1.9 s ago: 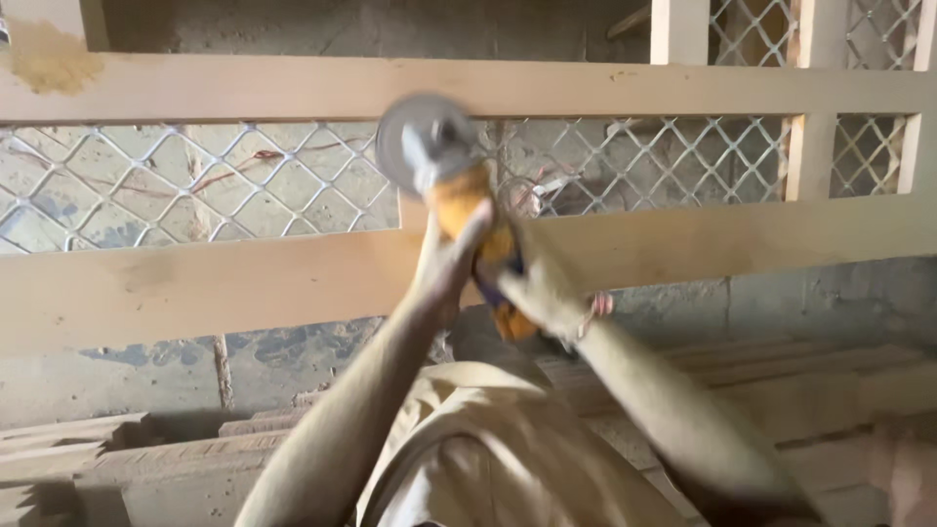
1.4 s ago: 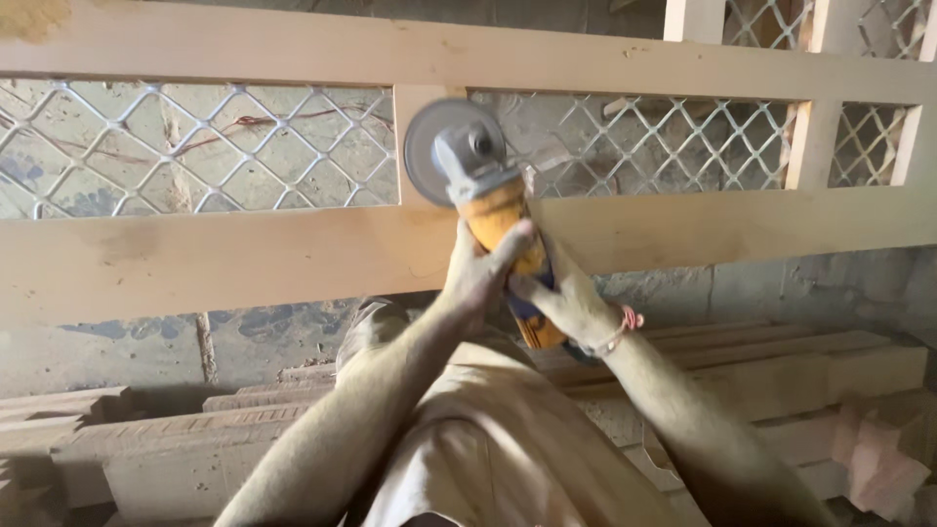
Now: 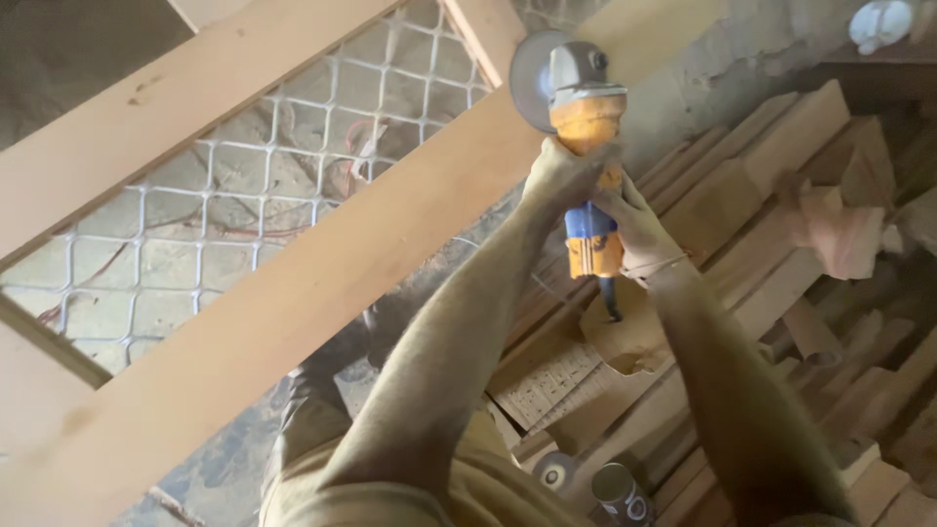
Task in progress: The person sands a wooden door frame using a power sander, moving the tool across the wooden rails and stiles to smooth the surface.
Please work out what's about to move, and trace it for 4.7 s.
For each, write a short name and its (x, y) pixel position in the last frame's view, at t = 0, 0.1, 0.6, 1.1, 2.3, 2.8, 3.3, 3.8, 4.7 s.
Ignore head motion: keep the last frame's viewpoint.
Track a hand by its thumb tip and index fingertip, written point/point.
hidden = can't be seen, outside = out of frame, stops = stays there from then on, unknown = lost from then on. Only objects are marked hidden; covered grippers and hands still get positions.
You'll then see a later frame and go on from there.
orange angle grinder with sanding disc: (587, 123) (601, 122) (404, 320) outside (583, 185) (694, 46) (524, 194) (706, 4) (437, 304)
left hand: (615, 150)/(571, 154) (628, 149)/(569, 156) (430, 341)/(410, 316) outside/(169, 501) (625, 193)/(590, 177) (716, 73)/(654, 80) (542, 215)/(526, 211) (584, 96)/(516, 19) (463, 312)/(461, 292)
right hand: (595, 192)/(589, 171) (599, 191)/(594, 170) (430, 389)/(430, 338) outside/(204, 501) (613, 238)/(600, 203) (693, 113)/(687, 95) (585, 237)/(591, 157) (705, 58)/(708, 30) (484, 353)/(461, 277)

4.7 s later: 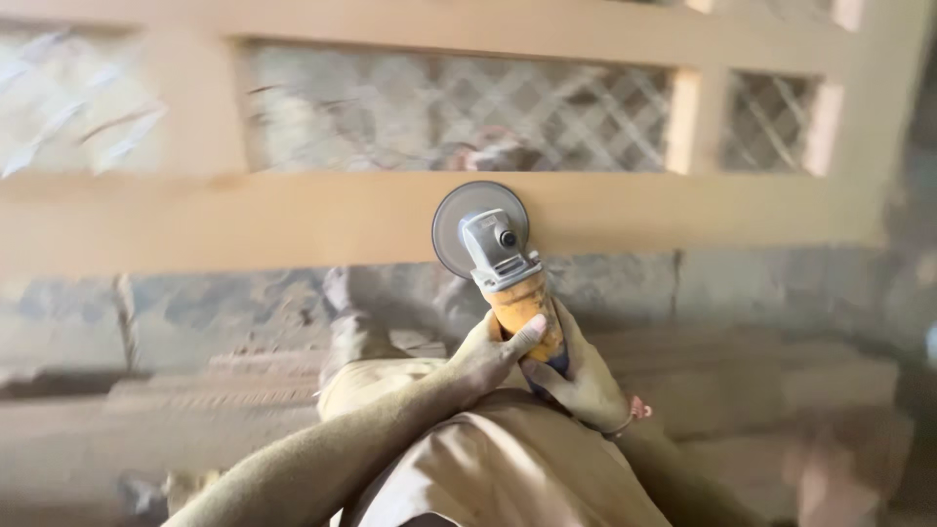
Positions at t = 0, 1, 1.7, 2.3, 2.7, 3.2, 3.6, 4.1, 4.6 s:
orange angle grinder with sanding disc: (518, 302) (214, 261) (533, 259) (245, 65) (273, 216) (419, 272) (255, 178) (296, 177) (450, 279)
left hand: (541, 320)/(538, 306) (217, 278)/(247, 244) (547, 291)/(537, 275) (253, 75)/(289, 85) (278, 226)/(293, 202) (414, 292)/(434, 274) (257, 184)/(284, 165) (309, 186)/(329, 175) (430, 324)/(423, 324)
right hand: (531, 364)/(548, 295) (236, 328)/(239, 247) (525, 322)/(542, 280) (295, 154)/(303, 87) (310, 286)/(315, 212) (429, 335)/(439, 267) (286, 255)/(300, 167) (298, 252)/(327, 175) (450, 339)/(476, 273)

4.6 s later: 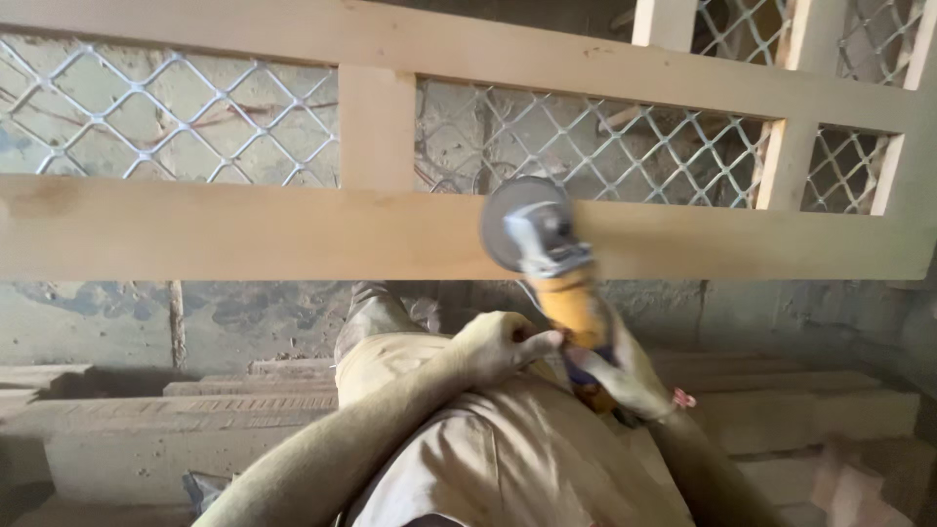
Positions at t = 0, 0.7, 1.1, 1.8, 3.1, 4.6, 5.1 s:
orange angle grinder with sanding disc: (565, 296) (658, 276) (440, 242) (310, 80) (196, 78) (666, 137) (399, 130)
left hand: (554, 336)/(534, 337) (480, 332)/(423, 241) (464, 276)/(469, 271) (311, 94)/(324, 91) (192, 86)/(221, 71) (441, 158)/(408, 48) (401, 168)/(409, 177)
right hand: (569, 351)/(587, 291) (650, 334)/(644, 310) (456, 308)/(473, 228) (327, 165)/(343, 97) (182, 145)/(233, 83) (645, 186)/(649, 175) (386, 198)/(422, 159)

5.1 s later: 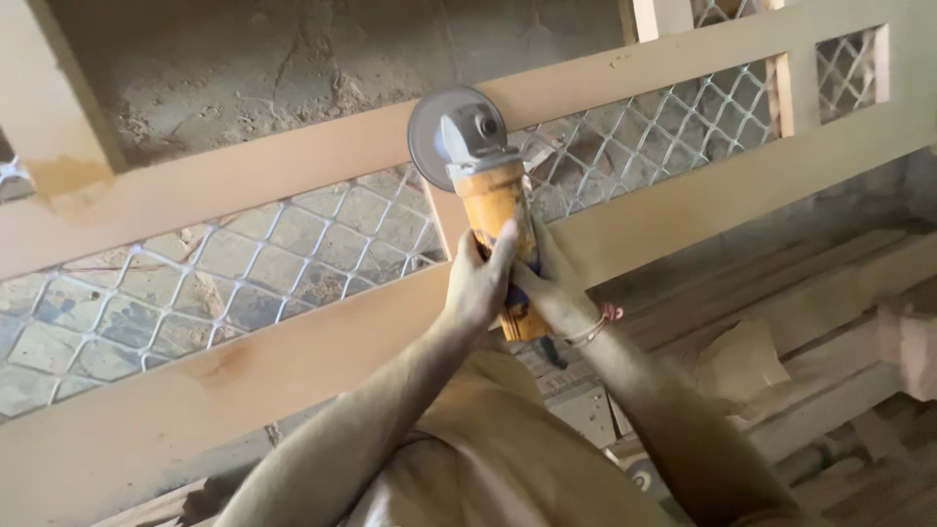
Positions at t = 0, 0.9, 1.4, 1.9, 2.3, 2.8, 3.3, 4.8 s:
orange angle grinder with sanding disc: (492, 198) (640, 286) (433, 358) (126, 480) outside (224, 433) (444, 369) outside
left hand: (517, 234)/(503, 231) (654, 319)/(622, 305) (460, 375)/(451, 345) (146, 493)/(167, 442) outside (242, 453)/(249, 405) (464, 397)/(452, 351) outside
right hand: (507, 262)/(513, 213) (633, 342)/(630, 311) (463, 420)/(460, 345) outside/(161, 444) outside (259, 492)/(238, 415) (462, 424)/(459, 375) outside

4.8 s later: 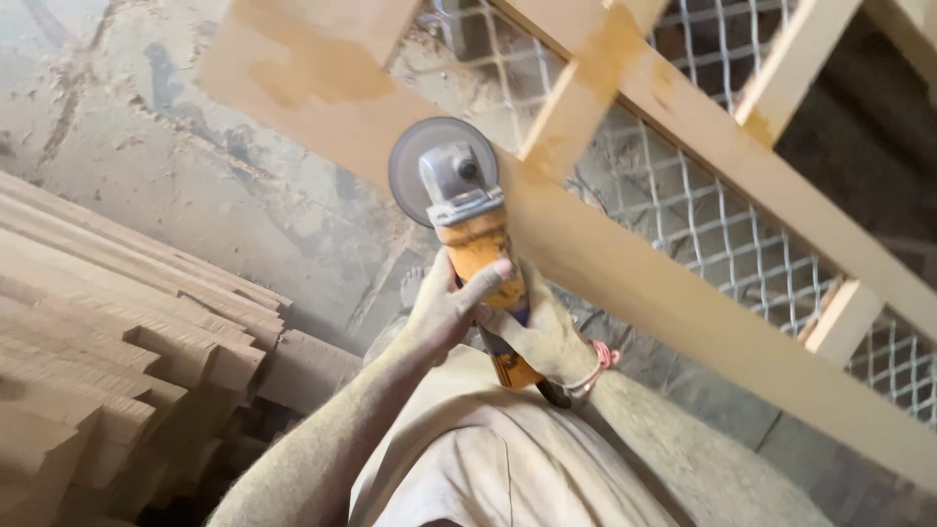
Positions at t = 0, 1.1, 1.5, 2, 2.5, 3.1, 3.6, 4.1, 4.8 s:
orange angle grinder with sanding disc: (476, 240) (547, 260) (672, 351) (555, 262) (369, 101) (326, 164) (348, 122) (565, 266) (664, 87)
left hand: (501, 266)/(488, 242) (577, 279)/(561, 246) (704, 390)/(690, 356) (586, 282)/(577, 258) (369, 100)/(382, 85) (334, 167)/(342, 134) (368, 125)/(379, 106) (594, 290)/(591, 267) (699, 106)/(684, 105)
right hand: (481, 311)/(492, 259) (562, 318)/(560, 268) (663, 407)/(666, 374) (571, 317)/(580, 264) (400, 170)/(424, 110) (376, 227)/(376, 135) (393, 194)/(406, 129) (574, 318)/(590, 260) (667, 145)/(672, 114)

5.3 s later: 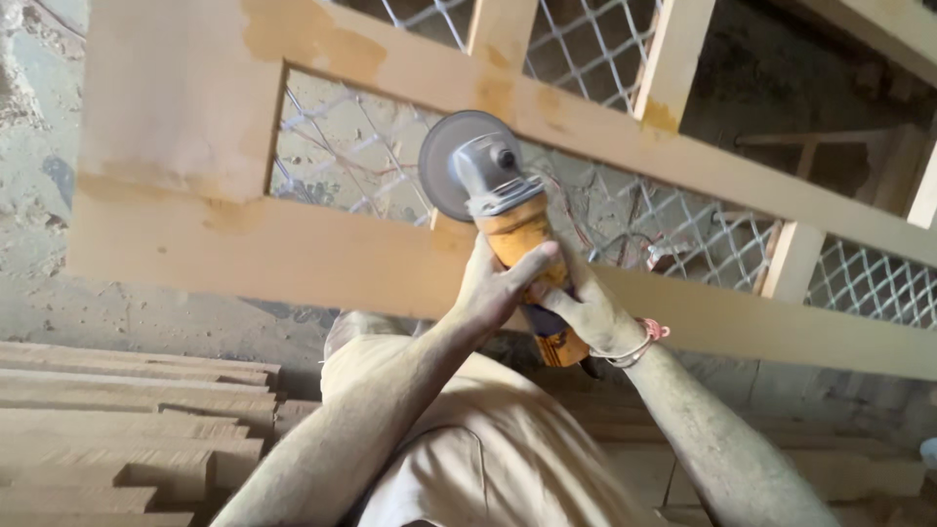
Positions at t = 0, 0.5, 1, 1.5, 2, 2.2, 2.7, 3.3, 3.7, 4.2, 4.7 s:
orange angle grinder with sanding disc: (515, 231) (534, 326) (717, 367) (621, 334) (226, 261) (185, 127) (202, 253) (449, 297) (239, 273) outside (203, 285)
left hand: (550, 247)/(531, 215) (568, 353)/(552, 319) (517, 293)/(479, 195) (559, 422)/(527, 372) (252, 273)/(252, 240) (202, 134)/(218, 121) (213, 260)/(223, 229) (465, 310)/(446, 269) (248, 277)/(260, 246) outside/(323, 4) (213, 290)/(229, 255)
right hand: (536, 287)/(539, 231) (552, 380)/(554, 322) (721, 408)/(711, 380) (622, 383)/(619, 344) (284, 318)/(273, 241) (252, 186)/(247, 132) (266, 304)/(229, 218) (484, 334)/(469, 268) (315, 317)/(283, 229) (322, 50)/(322, 2) (276, 329)/(224, 244)

